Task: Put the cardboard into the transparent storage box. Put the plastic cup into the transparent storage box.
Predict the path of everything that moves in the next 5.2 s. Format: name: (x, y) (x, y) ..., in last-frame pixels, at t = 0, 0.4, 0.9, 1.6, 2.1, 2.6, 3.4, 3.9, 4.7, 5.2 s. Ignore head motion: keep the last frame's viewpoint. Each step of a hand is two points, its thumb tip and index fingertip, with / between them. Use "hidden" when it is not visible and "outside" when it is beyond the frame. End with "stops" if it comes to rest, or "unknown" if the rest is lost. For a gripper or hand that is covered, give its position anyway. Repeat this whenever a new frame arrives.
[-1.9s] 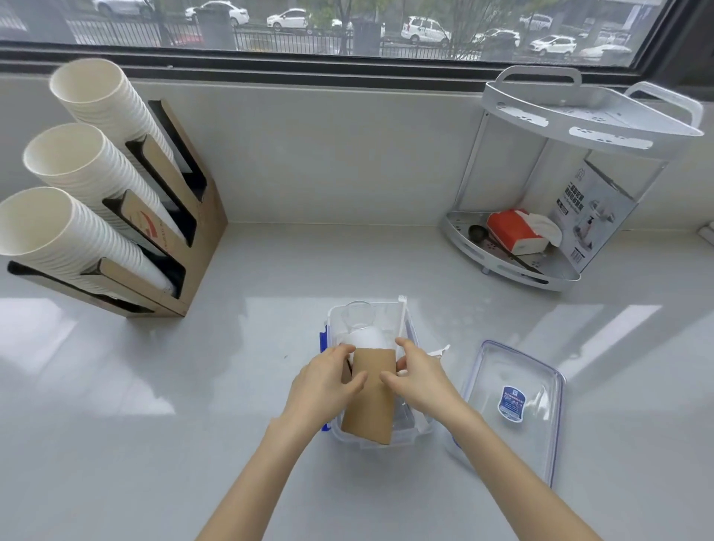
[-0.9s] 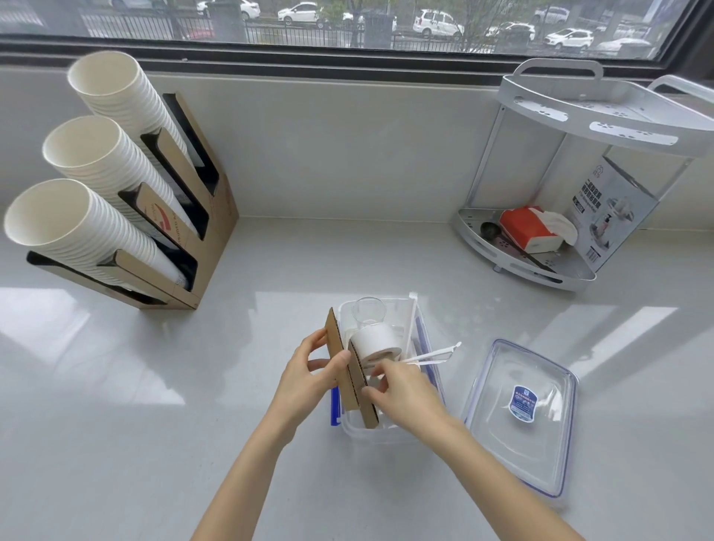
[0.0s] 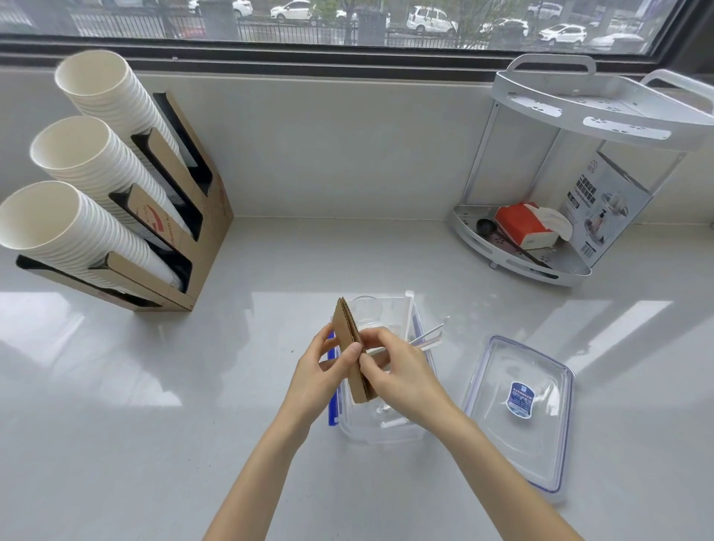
brown cardboard sleeves: (353, 349) (361, 359) (352, 374) (344, 379) (347, 390) stops
small clear plastic cup: (366, 309) (366, 309) (366, 309) (366, 309) (366, 309) (360, 305) (376, 340) (374, 347) (350, 347) (376, 358)
small clear plastic cup: hidden hidden hidden hidden (371, 382) (371, 377) (386, 303) (376, 336) (350, 342) (376, 352)
small clear plastic cup: hidden hidden hidden hidden hidden hidden (396, 411) (396, 411) (383, 398) (401, 325)
left hand: (357, 341)/(339, 315) (368, 350)/(355, 332) (357, 366)/(348, 346) (348, 372)/(335, 346) (347, 327)/(349, 302) (351, 314)/(354, 312) (372, 349)/(369, 335) (379, 357)/(371, 321) (354, 351)/(336, 319) (383, 364)/(370, 325)
right hand: (359, 346)/(348, 333) (362, 365)/(352, 347) (352, 390)/(345, 366) (355, 381)/(346, 366) (365, 389)/(363, 356) (361, 379)/(361, 347) (400, 307)/(390, 276) (382, 338)/(378, 314) (378, 396)/(376, 372) (390, 327)/(392, 286)

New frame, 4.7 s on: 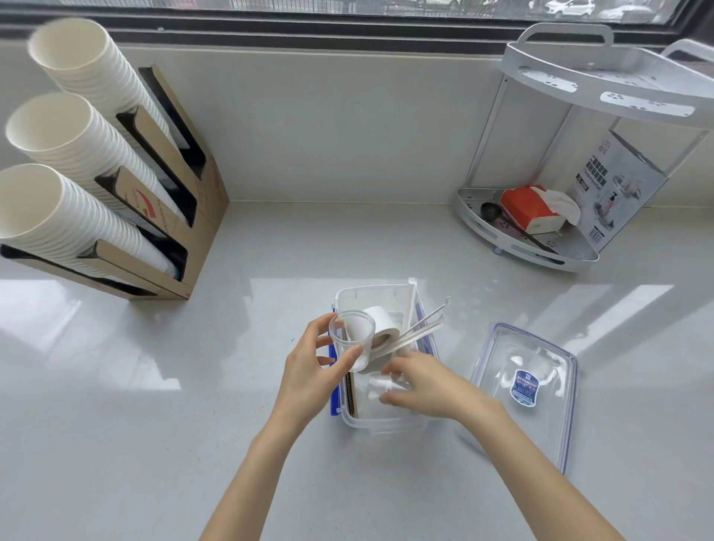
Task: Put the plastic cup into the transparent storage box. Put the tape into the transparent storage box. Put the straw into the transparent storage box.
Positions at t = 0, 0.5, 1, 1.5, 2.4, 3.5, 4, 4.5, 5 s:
small clear plastic cup: (353, 338) (380, 349) (386, 359) (375, 351) (374, 389) (372, 395) stops
small clear plastic cup: (353, 332) (379, 343) (386, 356) (375, 346) (373, 385) stops
small clear plastic cup: (387, 389) (407, 316) (389, 352) (374, 341) (374, 380) (373, 386) stops
white tape roll: (380, 328) (380, 328) (380, 328) (380, 328) (380, 328) (370, 304) (363, 310) (372, 308) (366, 313)
left hand: (357, 342)/(337, 309) (387, 356)/(373, 315) (395, 371)/(391, 333) (376, 345)/(358, 321) (368, 366)/(369, 357) (365, 321)/(360, 290) (356, 316)/(355, 295) (381, 321)/(380, 302) (411, 340)/(412, 317)
right hand: (381, 387)/(379, 361) (394, 318)/(396, 275) (362, 355)/(361, 313) (385, 349)/(376, 329) (376, 373)/(369, 366) (379, 307)/(372, 293) (373, 313)/(375, 305) (415, 282)/(408, 268) (426, 318)/(422, 311)

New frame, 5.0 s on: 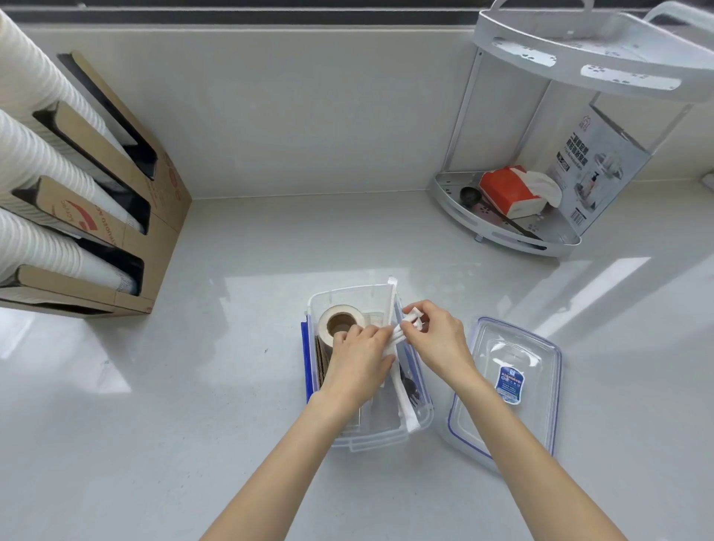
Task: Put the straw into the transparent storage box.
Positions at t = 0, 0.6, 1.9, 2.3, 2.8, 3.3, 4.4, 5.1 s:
paper-wrapped straws: (398, 335) (358, 335) (340, 328) (343, 326) (339, 331) (294, 334) (307, 342) (396, 356)
left hand: (390, 345)/(391, 319) (350, 324)/(355, 327) (342, 305)/(352, 309) (355, 300)/(373, 298) (363, 295)/(382, 300) (323, 316)/(336, 303) (338, 322)/(354, 312) (410, 354)/(423, 325)
right hand: (405, 321)/(401, 312) (388, 339)/(388, 354) (387, 320)/(386, 325) (375, 292)/(370, 281) (361, 323)/(346, 293) (391, 361)/(388, 345) (362, 306)/(364, 312) (386, 331)/(393, 325)

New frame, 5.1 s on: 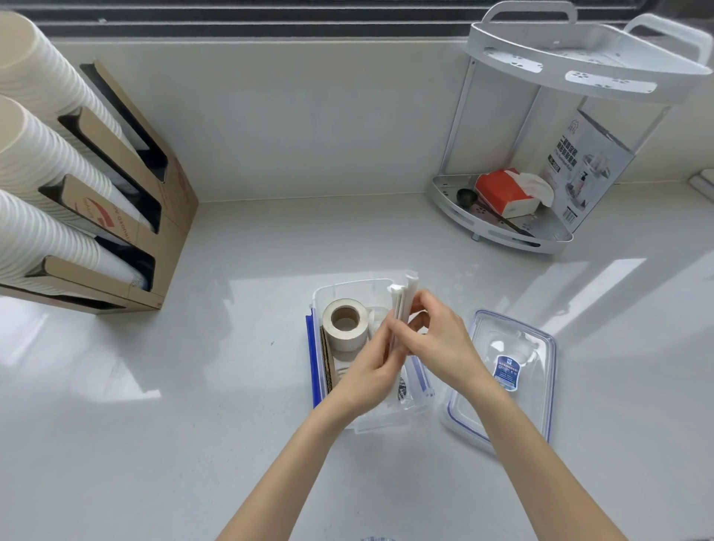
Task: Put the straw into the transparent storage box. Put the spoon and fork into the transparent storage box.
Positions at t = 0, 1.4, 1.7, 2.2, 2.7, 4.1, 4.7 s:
paper-wrapped straws: (399, 318) (356, 361) (357, 361) (362, 355) (395, 353) (394, 344) (394, 344)
white plastic spoon: (378, 323) (378, 318) (378, 318) (386, 301) (417, 298) (424, 286) (374, 328)
black plastic fork: (402, 386) (390, 381) (390, 381) (400, 347) (423, 347) (371, 319) (367, 341)
left hand: (411, 338)/(423, 312) (353, 338)/(367, 342) (354, 337)/(366, 341) (362, 332)/(375, 338) (397, 324)/(397, 325) (368, 340)/(376, 332) (361, 333)/(358, 319)
right hand: (388, 317)/(395, 312) (375, 346)/(377, 335) (366, 347)/(382, 328) (398, 314)/(390, 309) (418, 311)/(409, 299) (424, 297)/(413, 278) (382, 331)/(368, 335)

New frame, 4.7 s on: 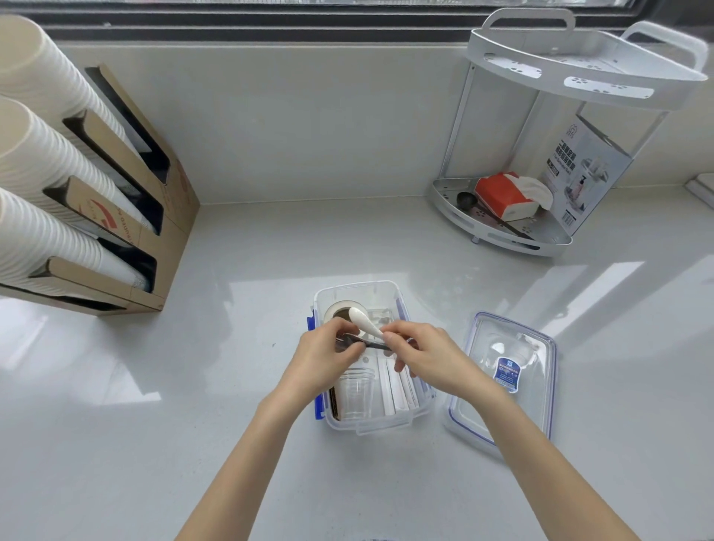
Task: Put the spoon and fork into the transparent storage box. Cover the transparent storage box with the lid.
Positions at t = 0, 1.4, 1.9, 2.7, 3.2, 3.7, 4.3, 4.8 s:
clear lid with blue label: (505, 382) (505, 382) (505, 382) (509, 384) (533, 348) (418, 336) (368, 347) (369, 348)
white plastic spoon: (375, 330) (378, 341) (385, 347) (398, 355) (398, 355) hidden hidden hidden
black plastic fork: (368, 344) (379, 388) (383, 383) (391, 375) (391, 375) hidden hidden hidden
left hand: (362, 335)/(359, 321) (376, 349)/(378, 347) (428, 332)/(433, 317) (483, 387)/(456, 364) (485, 359)/(473, 327) (375, 349)/(362, 326) (332, 364)/(322, 345) (331, 364)/(318, 339)
right hand: (383, 333)/(369, 337) (390, 363)/(380, 357) (480, 335)/(467, 319) (540, 397)/(552, 384) (569, 350)/(562, 321) (456, 332)/(455, 304) (412, 338)/(409, 311) (406, 341)/(419, 352)

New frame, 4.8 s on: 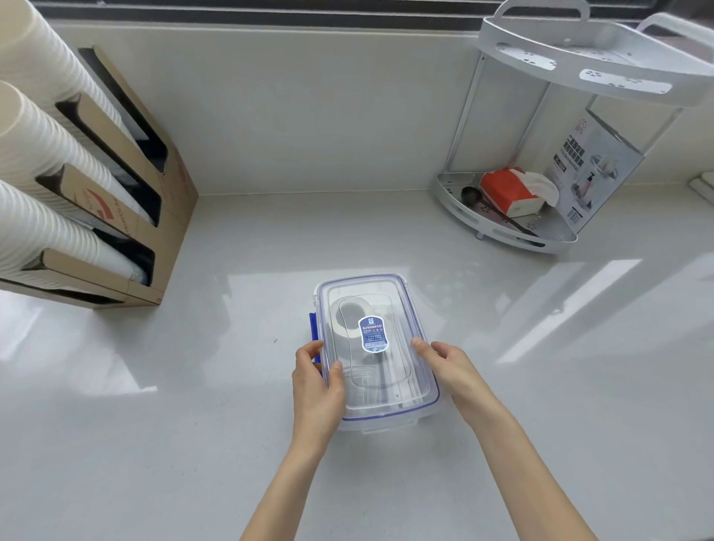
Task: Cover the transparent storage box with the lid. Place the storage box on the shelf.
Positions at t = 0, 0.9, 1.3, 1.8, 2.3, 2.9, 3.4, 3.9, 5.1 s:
transparent storage box: (374, 359) (374, 359) (374, 359) (374, 359) (375, 356) (394, 371) (474, 343) (595, 223) outside
clear lid with blue label: (375, 345) (374, 344) (374, 343) (374, 344) (375, 342) (398, 359) (487, 330) (628, 200) outside
left hand: (337, 361)/(323, 335) (337, 359)/(321, 328) (337, 359)/(300, 330) (337, 360)/(326, 337) (340, 356)/(323, 333) (370, 382)/(354, 362) (455, 349)/(429, 334) (554, 233)/(541, 228) outside
right hand: (412, 338)/(425, 349) (418, 333)/(421, 332) (417, 334)/(421, 330) (417, 333)/(421, 330) (418, 336)/(421, 326) (441, 362)/(449, 351) (537, 324)/(535, 319) (664, 195)/(655, 198) outside

